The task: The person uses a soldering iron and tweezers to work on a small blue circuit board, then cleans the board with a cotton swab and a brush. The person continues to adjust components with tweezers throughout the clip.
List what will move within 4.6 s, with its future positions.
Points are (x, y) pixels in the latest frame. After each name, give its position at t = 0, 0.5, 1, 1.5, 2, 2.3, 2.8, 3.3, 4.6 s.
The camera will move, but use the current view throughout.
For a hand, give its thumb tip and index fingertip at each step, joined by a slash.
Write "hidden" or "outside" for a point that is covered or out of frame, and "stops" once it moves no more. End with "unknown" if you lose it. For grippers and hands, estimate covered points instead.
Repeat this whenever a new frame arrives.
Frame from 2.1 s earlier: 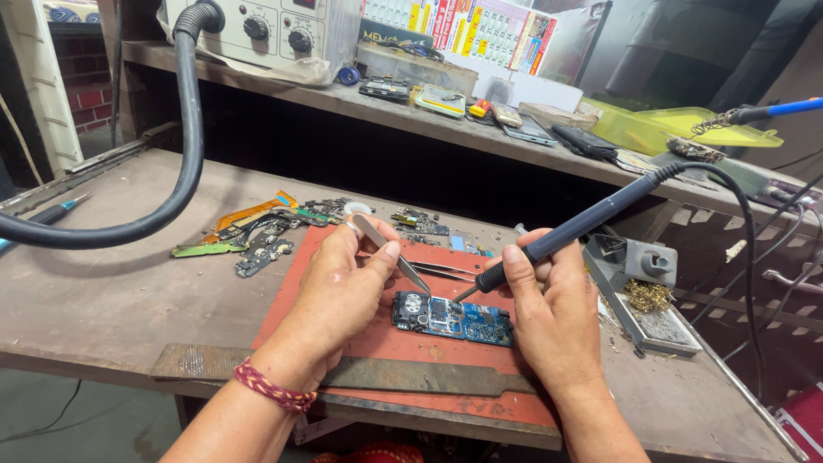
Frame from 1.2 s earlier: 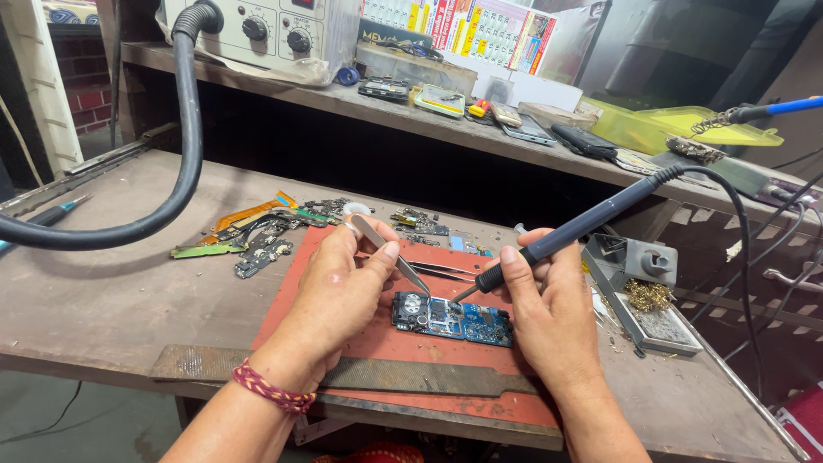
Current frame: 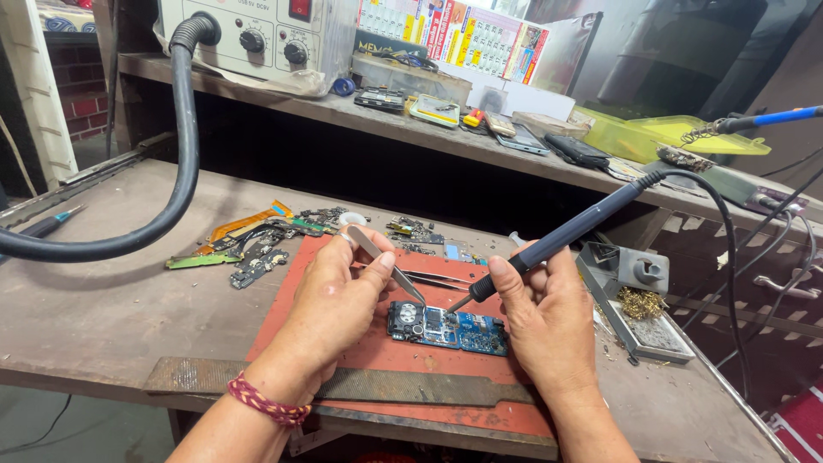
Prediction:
right hand: (492, 262)/(514, 265) (500, 258)/(518, 265) (496, 258)/(513, 266) (491, 259)/(508, 268) (492, 260)/(508, 269) (492, 260)/(508, 271) (492, 259)/(506, 269) (486, 264)/(498, 269) (488, 265)/(499, 270)

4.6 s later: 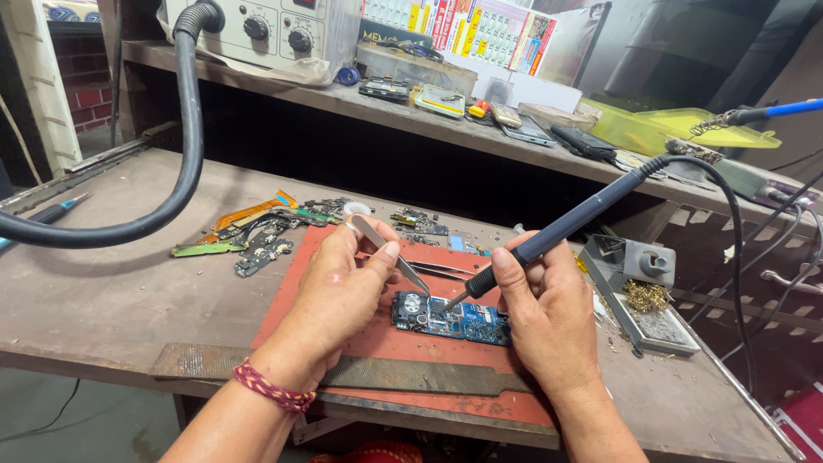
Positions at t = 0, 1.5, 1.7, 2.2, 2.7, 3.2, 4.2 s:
dark blue-grey soldering iron: (561, 229) (555, 231) (554, 230) (553, 230) (554, 230) (556, 230) (582, 223)
right hand: (496, 251)/(507, 256) (491, 254)/(500, 260) (490, 254)/(497, 258) (492, 252)/(499, 256) (489, 253)/(496, 260) (496, 249)/(503, 256) (538, 230)/(528, 241)

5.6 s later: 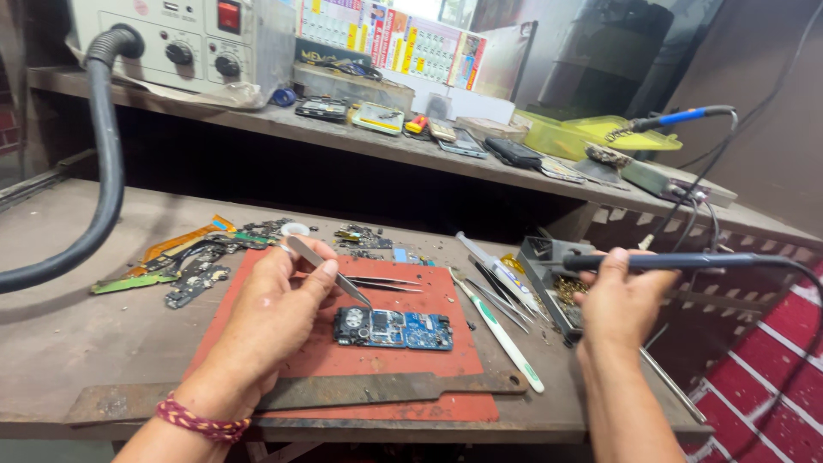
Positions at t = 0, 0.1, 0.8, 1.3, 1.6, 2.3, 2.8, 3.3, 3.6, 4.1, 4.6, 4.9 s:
dark blue-grey soldering iron: (643, 261) (647, 256) (698, 258) (665, 247) (646, 242) (659, 271) (654, 254) (647, 237) stops
right hand: (616, 249)/(636, 251) (610, 251)/(626, 251) (659, 248)/(685, 247) (628, 245)/(641, 242) (613, 242)/(620, 239) (626, 256)/(627, 254) (619, 248)/(630, 253) (621, 227)/(623, 232) (624, 234)/(651, 235) (622, 232)/(646, 219) (624, 238)/(658, 211) (618, 243)/(647, 220)

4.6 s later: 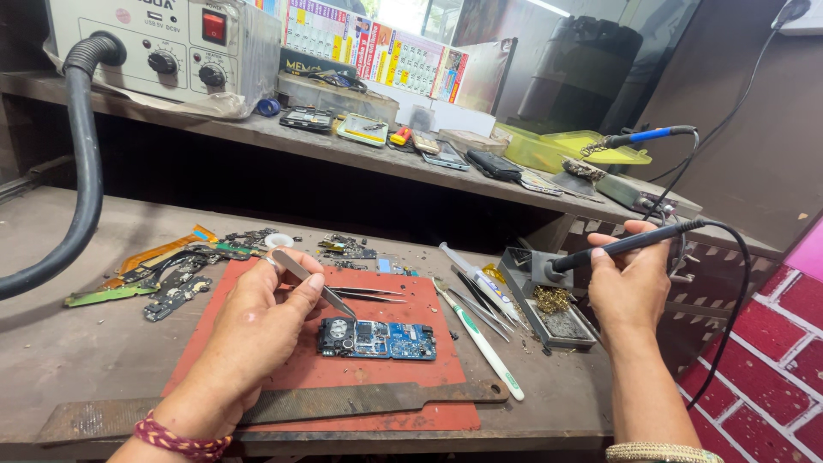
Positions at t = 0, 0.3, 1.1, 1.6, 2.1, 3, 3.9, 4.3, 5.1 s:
dark blue-grey soldering iron: (620, 246) (616, 249) (618, 270) (611, 273) stops
white and green toothbrush: (480, 340) (480, 340) (480, 340) (480, 340) (480, 340) (443, 298) (424, 317) (426, 322) (423, 315)
right hand: (597, 252)/(626, 227) (591, 257)/(617, 235) (572, 277)/(610, 260) (558, 300)/(570, 301) (474, 298)/(478, 290) (430, 292)/(443, 291) (401, 334)/(395, 317) (404, 341)/(403, 329) (403, 336)/(397, 318)

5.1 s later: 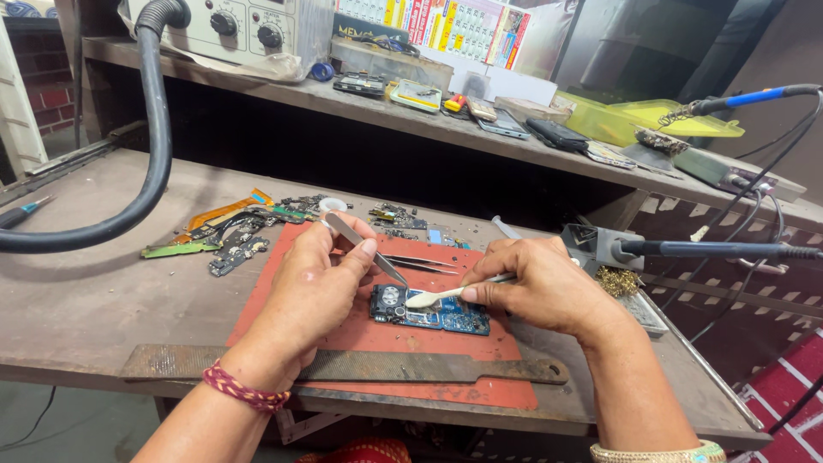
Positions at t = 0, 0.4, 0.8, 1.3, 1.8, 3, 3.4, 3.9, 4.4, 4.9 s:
white and green toothbrush: (486, 283) (486, 285) (486, 290) (493, 278) (480, 319) (486, 318) (499, 299) (493, 264) (470, 260) (463, 238)
right hand: (469, 300)/(462, 282) (467, 302)/(466, 287) (465, 305)/(463, 289) (485, 274)/(469, 244) (475, 325)/(448, 305) (481, 327)/(461, 315) (491, 305)/(477, 292) (479, 274)/(468, 252) (466, 284)/(446, 271) (464, 268)/(441, 259)

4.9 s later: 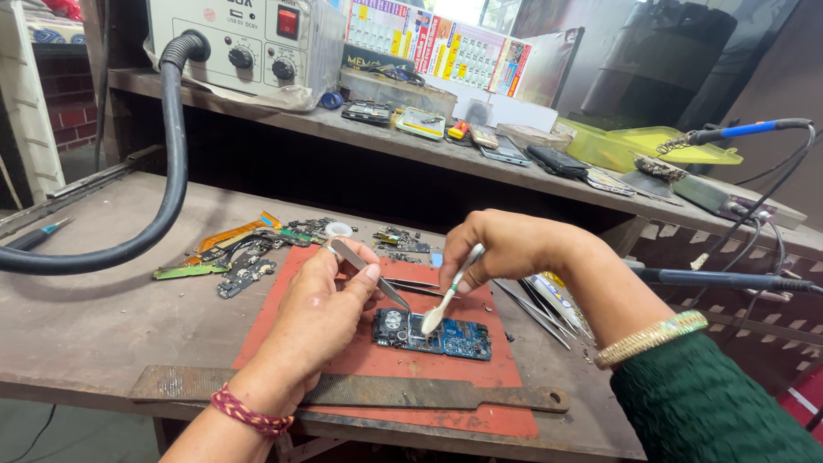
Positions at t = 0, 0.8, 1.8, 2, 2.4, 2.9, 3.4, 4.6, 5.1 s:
white and green toothbrush: (463, 270) (441, 285) (448, 284) (446, 280) (448, 283) (447, 289) (447, 279) (445, 288) (443, 298)
right hand: (464, 299)/(443, 289) (448, 304)/(425, 304) (454, 304)/(434, 300) (450, 298)/(430, 295) (455, 302)/(437, 299) (453, 305)/(433, 301) (449, 296)/(431, 293) (446, 304)/(432, 300) (448, 317)/(428, 313)

